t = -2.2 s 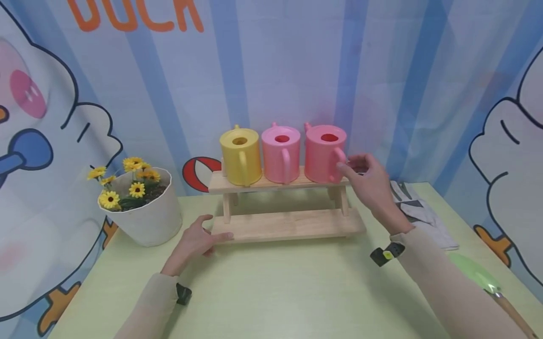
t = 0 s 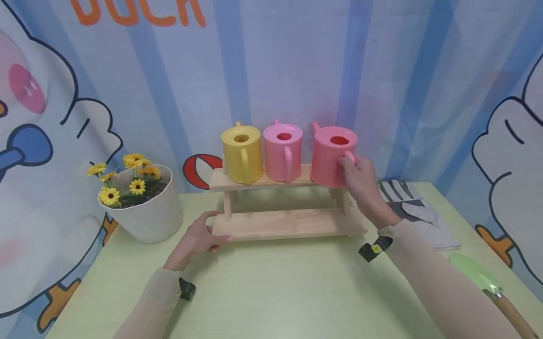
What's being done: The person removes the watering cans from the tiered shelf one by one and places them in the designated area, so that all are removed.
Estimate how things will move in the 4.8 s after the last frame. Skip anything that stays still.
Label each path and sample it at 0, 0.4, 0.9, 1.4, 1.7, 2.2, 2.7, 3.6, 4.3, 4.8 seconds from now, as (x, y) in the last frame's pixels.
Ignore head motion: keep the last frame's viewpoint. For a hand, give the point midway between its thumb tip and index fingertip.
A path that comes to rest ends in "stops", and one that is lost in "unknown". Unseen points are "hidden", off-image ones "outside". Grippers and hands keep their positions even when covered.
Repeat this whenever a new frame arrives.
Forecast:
coral pink watering can: (333, 157) (340, 165) (351, 186) (359, 215) (363, 230) (366, 247) (365, 253) (367, 256) (365, 263) (365, 263)
right hand: (337, 164) (343, 171) (357, 196) (364, 225) (368, 239) (368, 255) (368, 261) (363, 268) (378, 250) (366, 196)

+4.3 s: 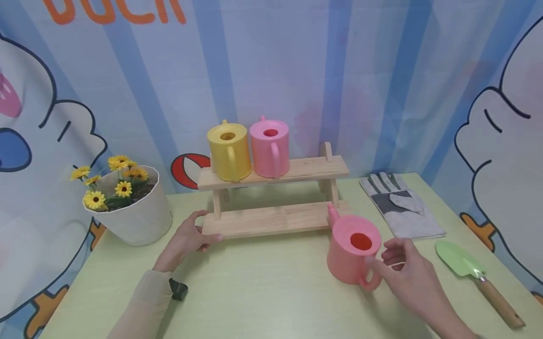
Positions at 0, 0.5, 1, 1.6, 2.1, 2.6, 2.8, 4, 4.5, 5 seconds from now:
light pink watering can: (270, 148) (270, 148) (270, 148) (270, 147) (270, 148) (272, 149) (273, 149) (282, 155) (288, 166) (293, 189)
right hand: (366, 242) (353, 190) (300, 159) (269, 155) (269, 158) (276, 153) (278, 153) (288, 161) (292, 172) (299, 198)

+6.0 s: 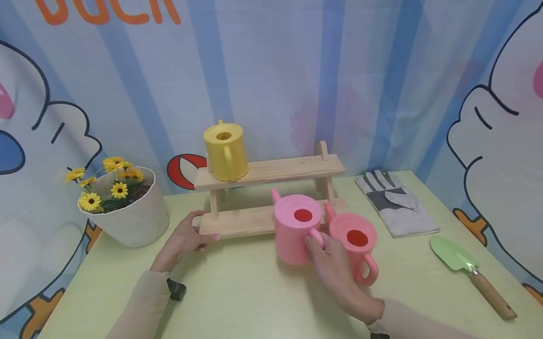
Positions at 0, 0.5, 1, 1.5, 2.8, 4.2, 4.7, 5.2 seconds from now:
light pink watering can: (298, 229) (300, 245) (300, 252) (299, 255) (298, 260) stops
right hand: (304, 239) (305, 254) (304, 262) (304, 267) (313, 259) (244, 161) (233, 157) (226, 163)

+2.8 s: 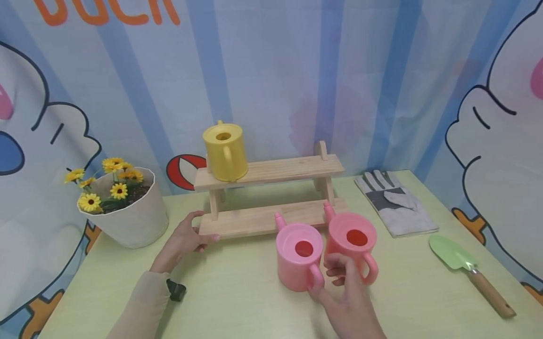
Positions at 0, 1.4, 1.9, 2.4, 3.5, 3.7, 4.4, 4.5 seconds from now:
right hand: (313, 259) (244, 161) (232, 157) (225, 163) (221, 162) (222, 160) (227, 161) (228, 163)

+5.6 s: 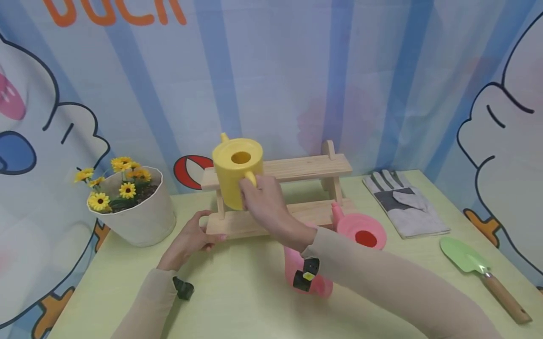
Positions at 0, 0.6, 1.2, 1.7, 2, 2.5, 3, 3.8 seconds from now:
yellow watering can: (238, 173) (246, 197) (247, 222) (248, 242) (247, 250) (247, 253) (248, 257) (248, 261)
right hand: (245, 190) (255, 216) (255, 240) (254, 256) (251, 264) (252, 268) (252, 270) (252, 279)

